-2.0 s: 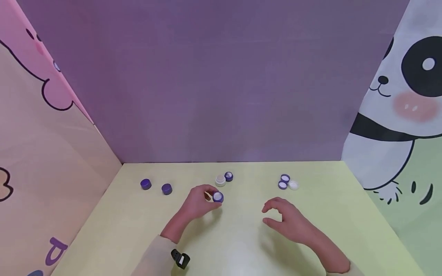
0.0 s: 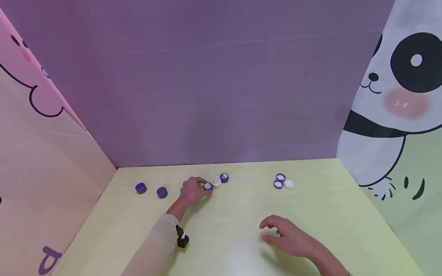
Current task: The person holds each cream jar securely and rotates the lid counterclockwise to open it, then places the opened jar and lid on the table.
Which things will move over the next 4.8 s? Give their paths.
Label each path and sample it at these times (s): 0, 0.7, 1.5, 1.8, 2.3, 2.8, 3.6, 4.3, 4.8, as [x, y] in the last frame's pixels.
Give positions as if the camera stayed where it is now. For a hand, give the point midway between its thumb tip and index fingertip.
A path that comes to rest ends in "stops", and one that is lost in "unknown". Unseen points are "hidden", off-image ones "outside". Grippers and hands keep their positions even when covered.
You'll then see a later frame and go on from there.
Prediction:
purple jar lid: [140, 186] [140, 186] [140, 186] [140, 186] [140, 186] [140, 186] [140, 186] [139, 181] [146, 179]
left hand: [204, 186] [205, 186] [197, 185] [184, 181] [154, 177] [138, 183] [139, 187] [139, 182] [144, 179]
right hand: [254, 229] [255, 232] [256, 236] [255, 239] [255, 235] [265, 217] [271, 210] [266, 213] [254, 212]

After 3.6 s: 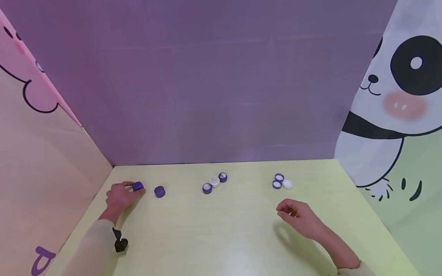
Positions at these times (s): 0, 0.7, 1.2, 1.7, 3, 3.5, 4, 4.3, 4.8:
small purple cream jar: [137, 188] [136, 184] [142, 180] [158, 186] [192, 205] [212, 216] [214, 219] [215, 219] [219, 220]
purple jar lid: [137, 185] [136, 181] [143, 178] [160, 184] [195, 202] [215, 214] [217, 217] [218, 218] [222, 218]
left hand: [136, 186] [136, 181] [141, 178] [157, 184] [191, 203] [210, 214] [212, 217] [212, 217] [217, 217]
right hand: [270, 211] [265, 213] [253, 212] [247, 214] [233, 217] [230, 217] [224, 216] [221, 216] [220, 218]

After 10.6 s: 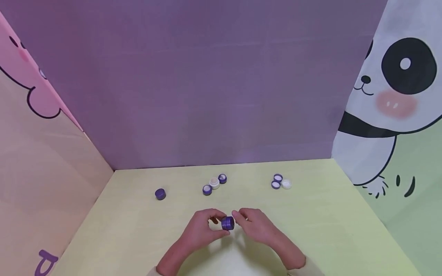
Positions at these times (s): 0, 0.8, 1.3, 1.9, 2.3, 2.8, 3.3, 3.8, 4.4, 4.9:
right hand: [228, 216] [223, 223] [223, 224] [229, 217] [226, 220] [223, 223] [223, 222] [228, 220] [223, 222] [223, 221]

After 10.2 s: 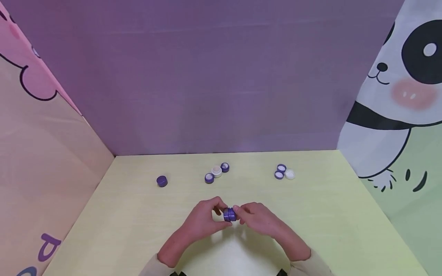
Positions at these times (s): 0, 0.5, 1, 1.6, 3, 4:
purple jar lid: [233, 215] [232, 216] [234, 216] [234, 217] [247, 207] [256, 197]
right hand: [228, 211] [225, 216] [227, 214] [226, 214] [238, 205] [248, 197]

